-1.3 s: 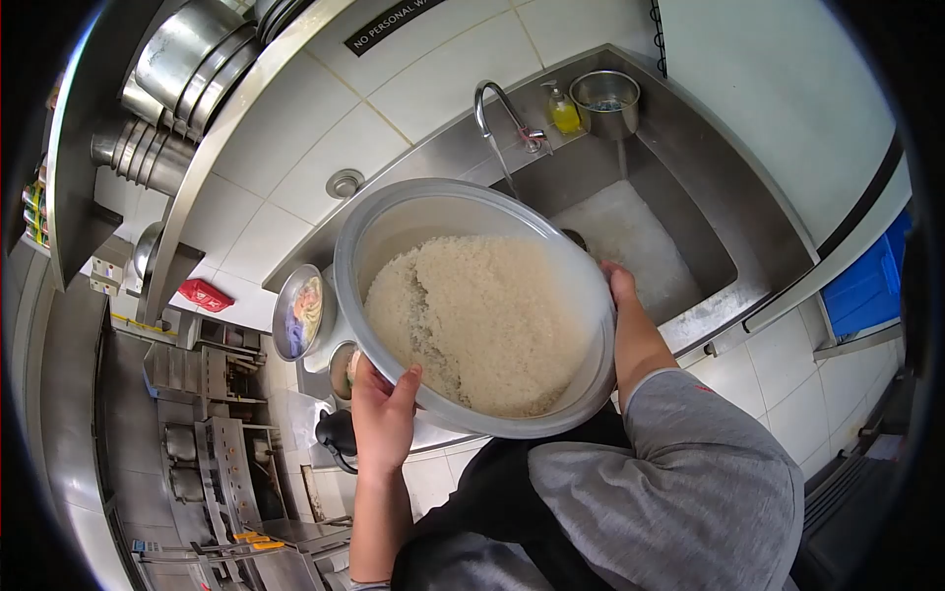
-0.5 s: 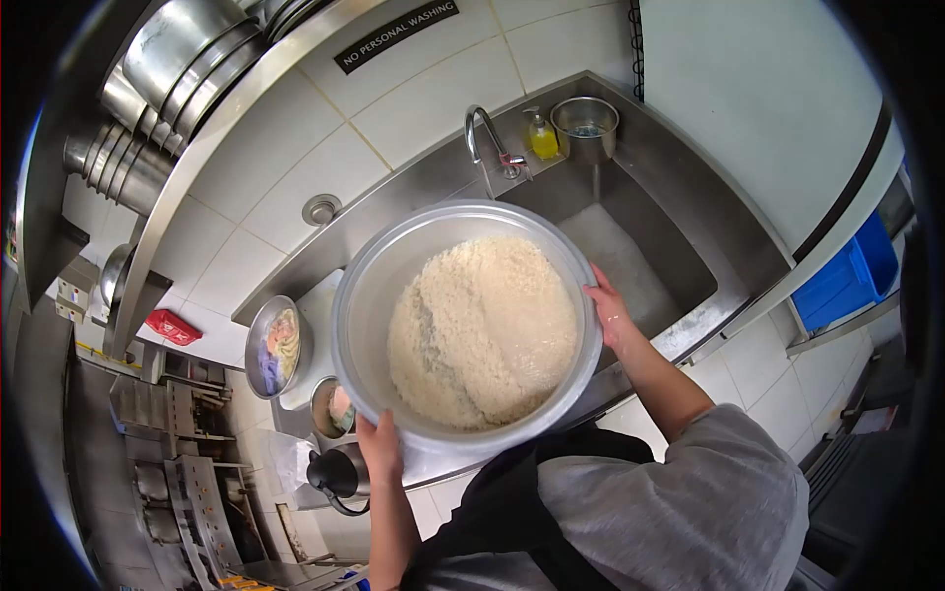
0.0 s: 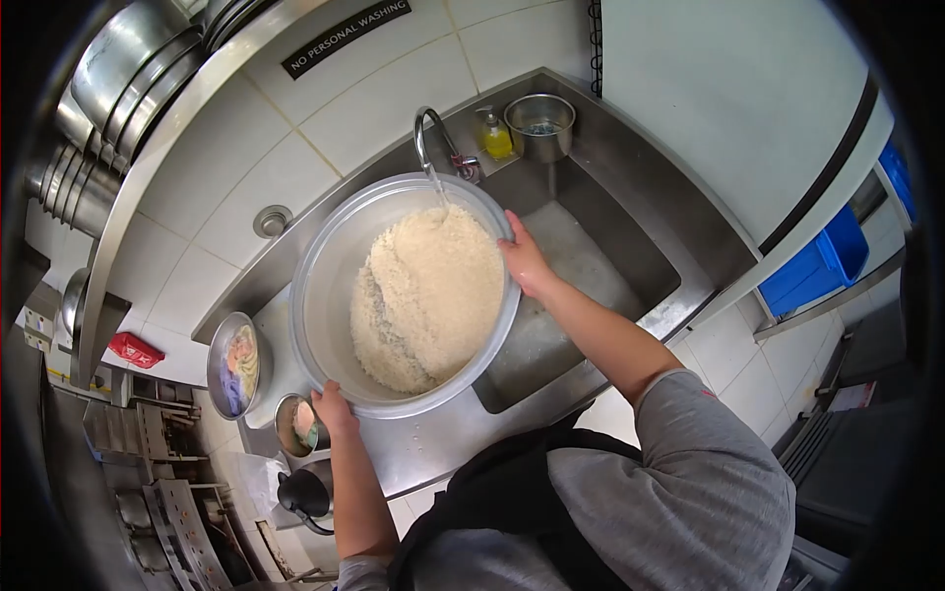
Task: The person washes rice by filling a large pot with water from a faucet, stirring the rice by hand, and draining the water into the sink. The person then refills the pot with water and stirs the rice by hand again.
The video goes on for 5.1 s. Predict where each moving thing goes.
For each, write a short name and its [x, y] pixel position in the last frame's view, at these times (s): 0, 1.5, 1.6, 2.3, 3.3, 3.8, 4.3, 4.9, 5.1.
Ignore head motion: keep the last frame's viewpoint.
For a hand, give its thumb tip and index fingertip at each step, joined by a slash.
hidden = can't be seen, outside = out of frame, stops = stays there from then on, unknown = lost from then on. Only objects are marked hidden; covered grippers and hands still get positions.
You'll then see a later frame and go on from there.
large metal pot of rice: [406, 295] [362, 279] [362, 279] [377, 274] stops
left hand: [334, 381]/[326, 376] [414, 360]/[405, 352] [414, 357]/[405, 349] [421, 356]/[410, 345] [412, 357]/[406, 346] [428, 345]/[420, 338] stops
right hand: [497, 240]/[505, 213] [463, 228]/[453, 226] [462, 224]/[455, 224] [459, 234]/[460, 230] [444, 236]/[457, 226] [443, 225]/[453, 217] stops

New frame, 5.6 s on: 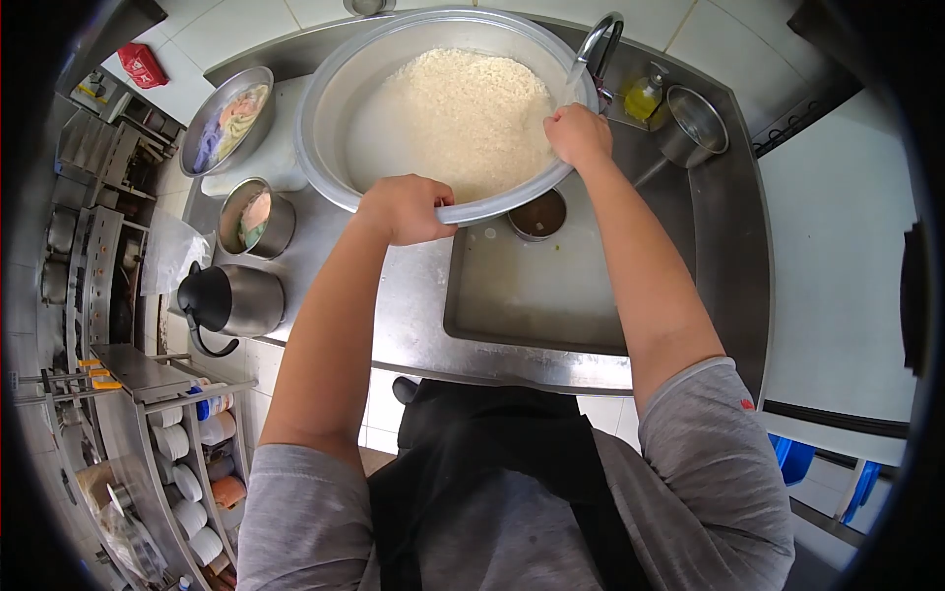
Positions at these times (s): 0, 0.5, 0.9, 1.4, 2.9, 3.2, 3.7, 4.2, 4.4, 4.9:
large metal pot of rice: [449, 117] [448, 115] [447, 114] [447, 114] [437, 112] [427, 111] [408, 100] [412, 99] [406, 102] [404, 100]
right hand: [552, 122]/[559, 128] [553, 122]/[560, 127] [553, 123]/[559, 127] [553, 122]/[559, 127] [554, 123]/[558, 124] [544, 124]/[544, 123] [489, 97]/[507, 63] [438, 176]/[422, 151] [469, 150]/[459, 129] [493, 145]/[489, 137]

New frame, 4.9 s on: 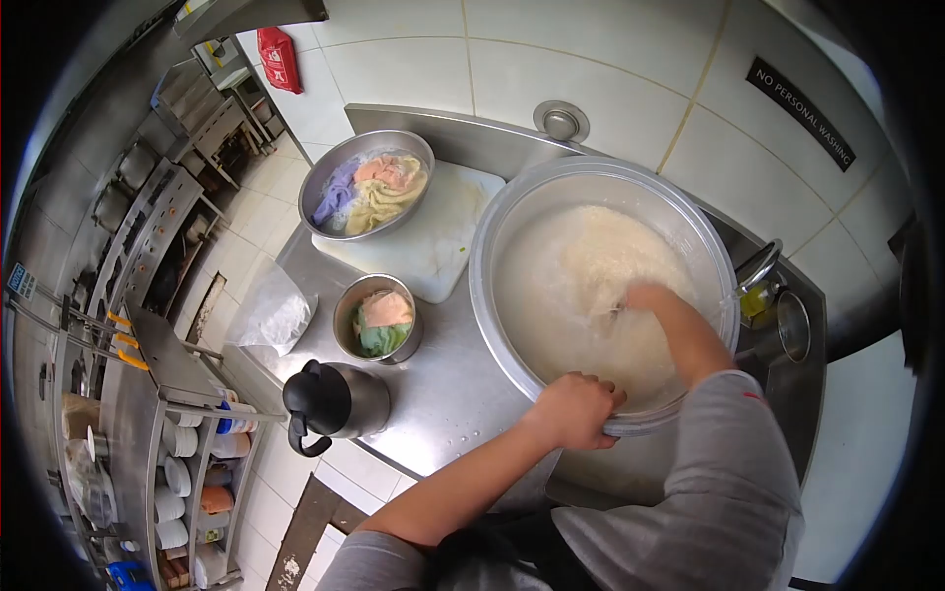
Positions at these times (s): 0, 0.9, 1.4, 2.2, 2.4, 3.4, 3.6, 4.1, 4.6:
left hand: [607, 437]/[610, 403] [608, 436]/[612, 402] [609, 438]/[612, 403] [608, 438]/[610, 405] [608, 436]/[609, 403] [608, 440]/[591, 418] [607, 443]/[593, 420] [606, 436]/[593, 414] [605, 439]/[590, 413]
right hand: [622, 313]/[618, 301] [620, 334]/[607, 309] [614, 338]/[605, 324] [581, 350]/[557, 329] [613, 313]/[607, 298] [652, 309]/[665, 297] [630, 381]/[630, 375] [545, 318]/[541, 308] [623, 265]/[634, 248]

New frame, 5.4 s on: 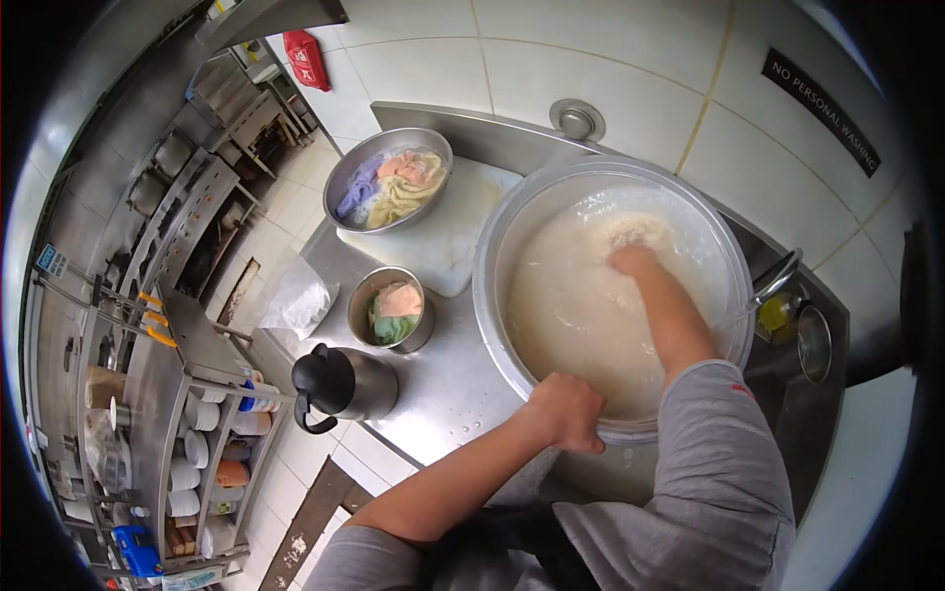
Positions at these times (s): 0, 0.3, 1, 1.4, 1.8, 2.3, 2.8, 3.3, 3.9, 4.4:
right hand: [607, 269]/[617, 259] [672, 340]/[676, 331] [607, 281]/[615, 267] [608, 330]/[612, 314] [575, 314]/[578, 300] [653, 317]/[658, 292] [552, 317]/[556, 316] [669, 340]/[670, 332] [587, 289]/[590, 284] [612, 302]/[611, 290]

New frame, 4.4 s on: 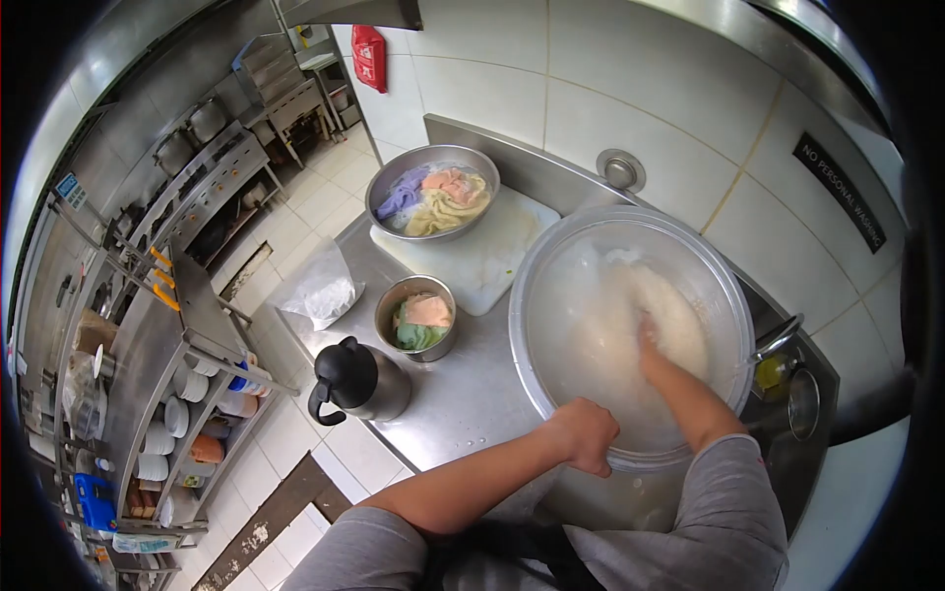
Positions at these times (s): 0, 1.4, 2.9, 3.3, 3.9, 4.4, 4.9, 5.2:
large metal pot of rice: [632, 337] [637, 337] [649, 346] [646, 345] [640, 341] [646, 353] [599, 426] [562, 452]
left hand: [598, 469]/[594, 444] [600, 466]/[594, 442] [602, 473]/[599, 446] [625, 446]/[594, 427] [558, 368]/[555, 348] [522, 320]/[504, 311] [466, 415]/[463, 400] [430, 435]/[436, 407]
right hand: [622, 345]/[622, 333] [550, 374]/[553, 364] [633, 408]/[625, 400] [694, 355]/[690, 346] [716, 405]/[713, 395] [733, 409]/[744, 392] [699, 490]/[713, 469] [652, 535]/[670, 518]

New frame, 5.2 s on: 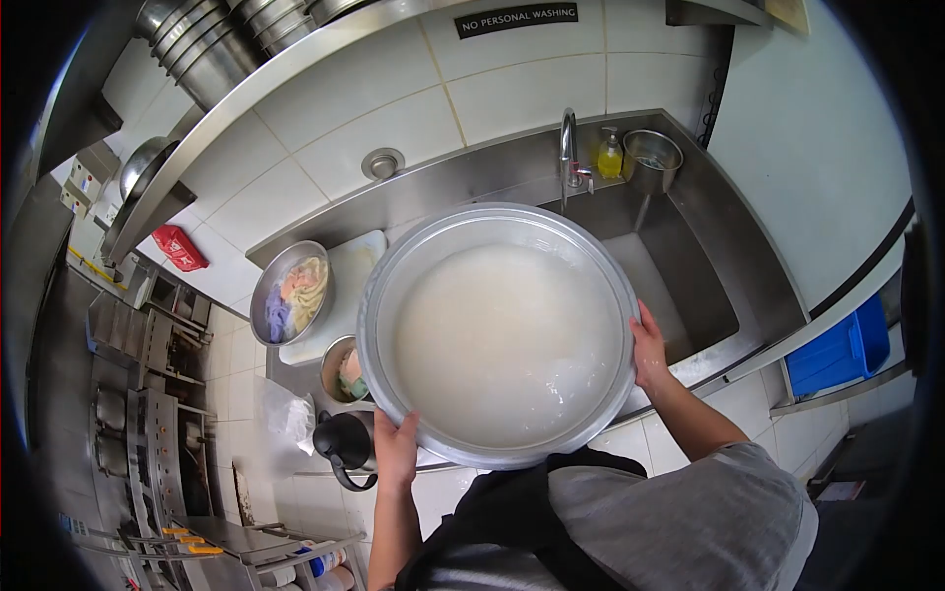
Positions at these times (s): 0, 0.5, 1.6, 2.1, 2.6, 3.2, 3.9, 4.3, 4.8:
large metal pot of rice: [498, 335] [504, 348] [510, 344] [510, 342] [509, 339] [513, 338] [521, 332] [529, 328] [542, 324]
left hand: [413, 410]/[400, 392] [420, 426]/[406, 404] [465, 419]/[442, 392] [477, 415]/[454, 390] [491, 413]/[466, 385] [511, 412]/[486, 383] [549, 395]/[527, 370] [564, 389]/[544, 362] [584, 382]/[567, 357]
right hand: [632, 318]/[632, 298] [627, 275]/[621, 276] [609, 291]/[603, 294] [611, 298]/[609, 300] [612, 299]/[612, 301] [607, 297]/[605, 299] [609, 291]/[601, 286] [612, 295]/[604, 291] [617, 296]/[609, 293]

